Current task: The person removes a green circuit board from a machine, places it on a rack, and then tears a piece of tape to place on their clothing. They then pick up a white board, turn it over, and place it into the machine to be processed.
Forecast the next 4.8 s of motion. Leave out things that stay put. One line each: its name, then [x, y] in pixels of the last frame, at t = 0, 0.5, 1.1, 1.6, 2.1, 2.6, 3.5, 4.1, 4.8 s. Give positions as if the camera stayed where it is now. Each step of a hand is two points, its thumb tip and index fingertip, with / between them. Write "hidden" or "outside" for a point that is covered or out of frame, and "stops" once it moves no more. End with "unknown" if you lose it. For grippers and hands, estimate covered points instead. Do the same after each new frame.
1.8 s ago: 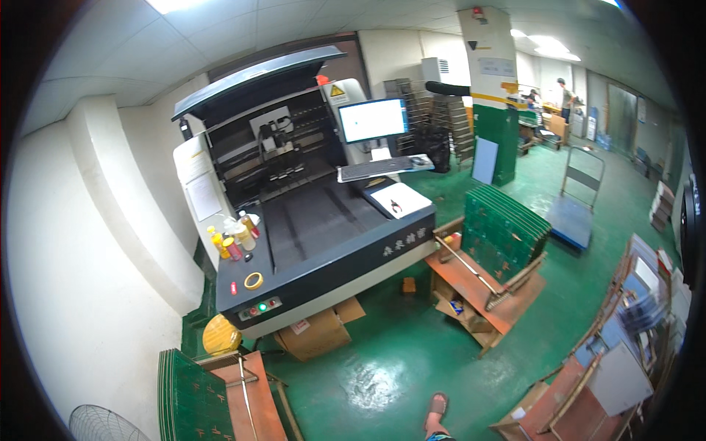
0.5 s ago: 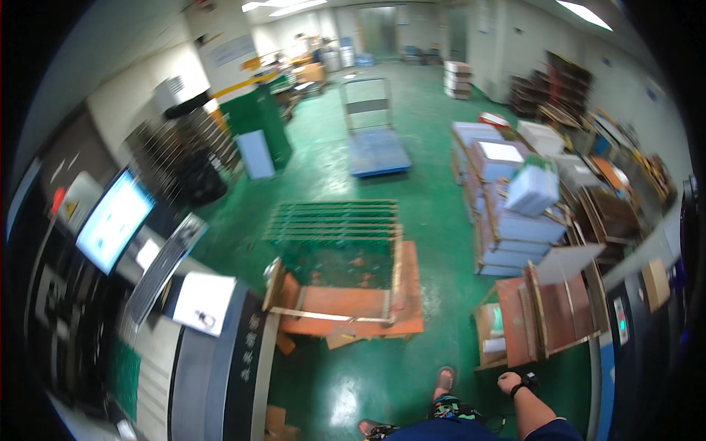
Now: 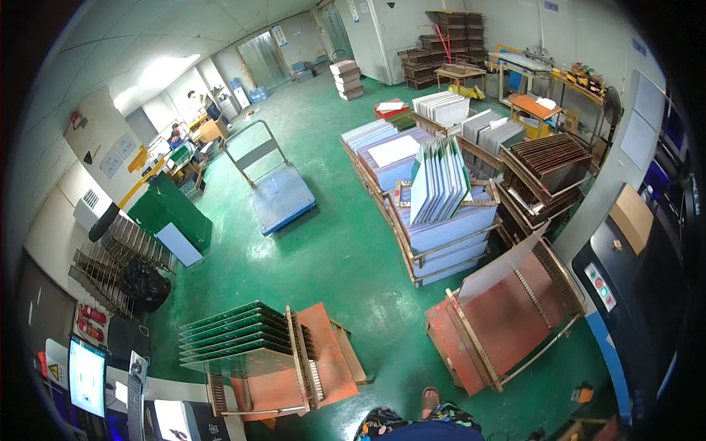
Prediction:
small green foil packet: hidden [210, 333] [210, 333] [210, 333] [210, 333] [210, 333] [213, 332] [194, 326] [231, 276]
left hand: [356, 428]/[357, 429] [359, 403]/[358, 406] [329, 353]/[333, 360] [384, 301]/[394, 311] [249, 293]/[255, 298] [205, 316]/[209, 321] [227, 336]/[222, 341] [210, 322]/[213, 329] [242, 278]/[251, 277]
right hand: outside [478, 375]/[480, 376] [434, 275]/[438, 275] [341, 201]/[342, 203] [261, 213]/[262, 215] [270, 222]/[272, 224] [215, 274]/[219, 275] [205, 248]/[206, 249] [169, 297]/[171, 299]

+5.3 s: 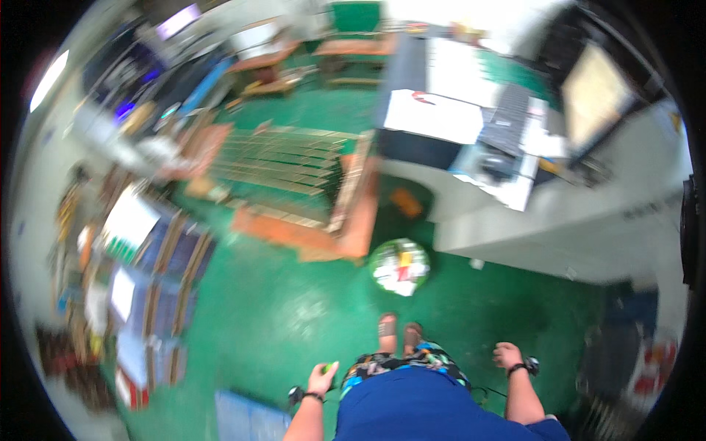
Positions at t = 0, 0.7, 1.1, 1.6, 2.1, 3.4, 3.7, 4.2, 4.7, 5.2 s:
small green foil packet: [328, 367] [300, 369] [215, 350] [161, 262] [152, 189] [319, 80] [361, 48] [440, 31] [443, 22] hidden
left hand: [337, 365]/[328, 367] [318, 366]/[304, 347] [235, 350]/[234, 341] [180, 279]/[182, 281] [162, 203]/[166, 205] [249, 113]/[248, 116] [284, 72]/[282, 73] [290, 77]/[288, 81] [273, 106]/[273, 107] [270, 115]/[271, 123]
right hand: [499, 350]/[496, 345] [334, 351]/[333, 351] [247, 344]/[252, 343] [183, 267]/[187, 266] [173, 198]/[175, 200] [327, 97]/[325, 99] [367, 64]/[366, 66] [447, 43]/[445, 43] [403, 36]/[401, 38] [315, 71]/[315, 73]

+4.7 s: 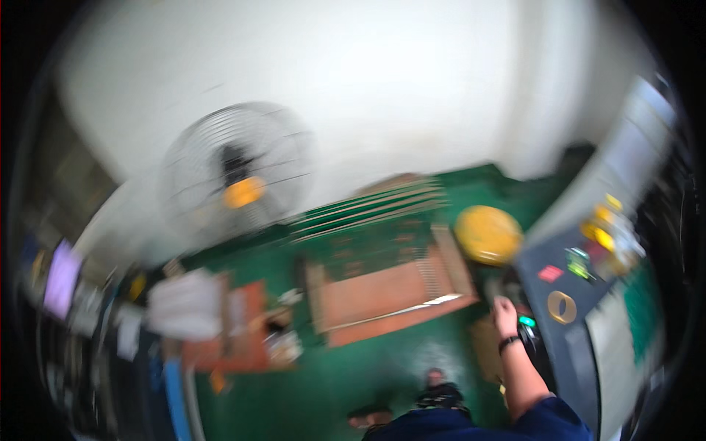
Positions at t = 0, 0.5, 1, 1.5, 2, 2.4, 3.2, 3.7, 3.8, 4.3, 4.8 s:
white copper-edged circuit board: [112, 393] [112, 393] [112, 393] [112, 393] [112, 393] [118, 398] [98, 388] [113, 418] [119, 423] outside outside
right hand: [496, 297]/[494, 303] [340, 385]/[339, 383] [297, 351]/[303, 352] [144, 331]/[143, 329] [137, 357]/[136, 355] [128, 364]/[129, 360] [106, 358]/[105, 358] [123, 366]/[122, 367] [132, 368]/[133, 366] [135, 403]/[137, 409] outside

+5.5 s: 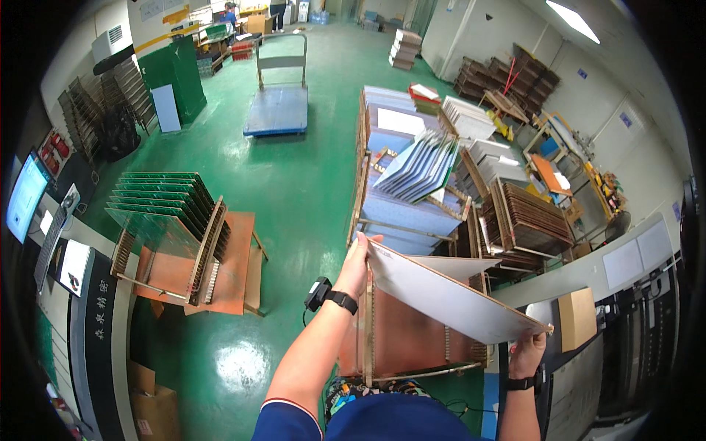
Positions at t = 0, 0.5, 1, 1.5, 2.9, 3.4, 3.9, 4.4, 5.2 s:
white copper-edged circuit board: [452, 298] [456, 278] [469, 249] [459, 290] stops
left hand: [359, 235]/[380, 241] [353, 236]/[373, 246] [338, 248]/[358, 256] [363, 264]/[359, 264] [365, 365]/[360, 367] [425, 421]/[424, 416] outside outside [548, 422]/[553, 413]
right hand: [530, 330]/[529, 326] [532, 306]/[529, 307] [524, 248]/[513, 248] [501, 278]/[497, 277] outside outside unknown

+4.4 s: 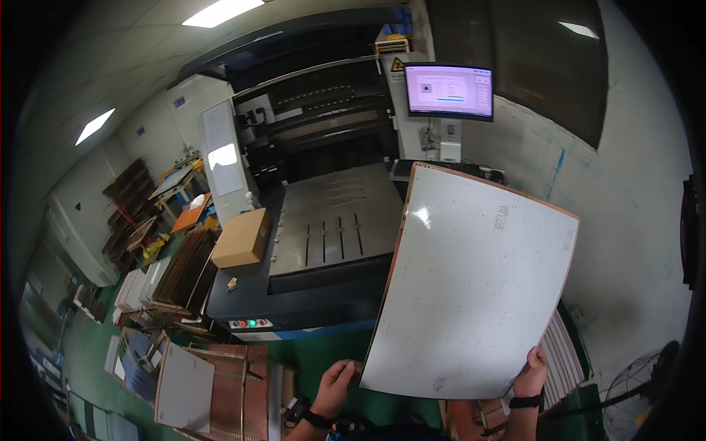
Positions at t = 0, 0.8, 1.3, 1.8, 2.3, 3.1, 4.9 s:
white circuit board with line pattern: [469, 287] [385, 267] [381, 241] [390, 257] [414, 287] [322, 217] [380, 282]
left hand: [350, 366]/[358, 368] [296, 291]/[296, 280] [305, 262]/[303, 255] [320, 271]/[326, 270] [334, 295]/[342, 283] [271, 270]/[284, 256] [295, 287]/[301, 284]
right hand: [533, 349]/[531, 353] [436, 316]/[442, 307] [461, 361]/[468, 356] outside [457, 433]/[457, 431] [425, 246]/[420, 253] [419, 334]/[413, 321]

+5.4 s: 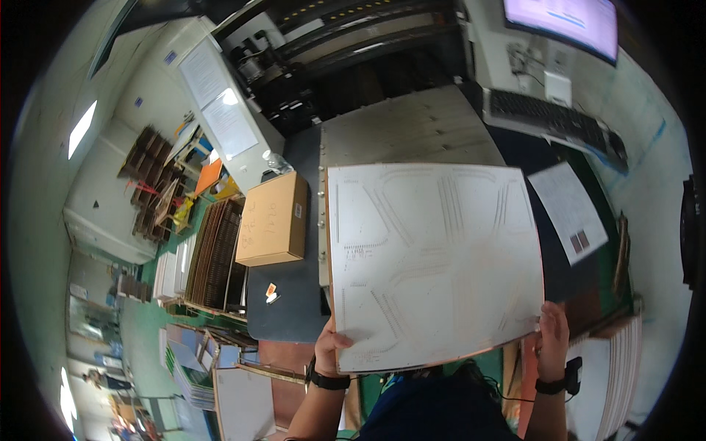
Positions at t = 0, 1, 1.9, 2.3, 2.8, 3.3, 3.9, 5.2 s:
white circuit board with line pattern: [434, 265] [381, 141] [374, 138] [374, 138] [374, 138] [374, 138] hidden hidden
left hand: [343, 345]/[358, 303] [329, 312]/[320, 306] [327, 308]/[319, 302] unknown
right hand: [544, 321]/[548, 307] [453, 158]/[457, 152] [425, 236]/[423, 223] [451, 285]/[448, 270] [358, 440]/outside outside unknown

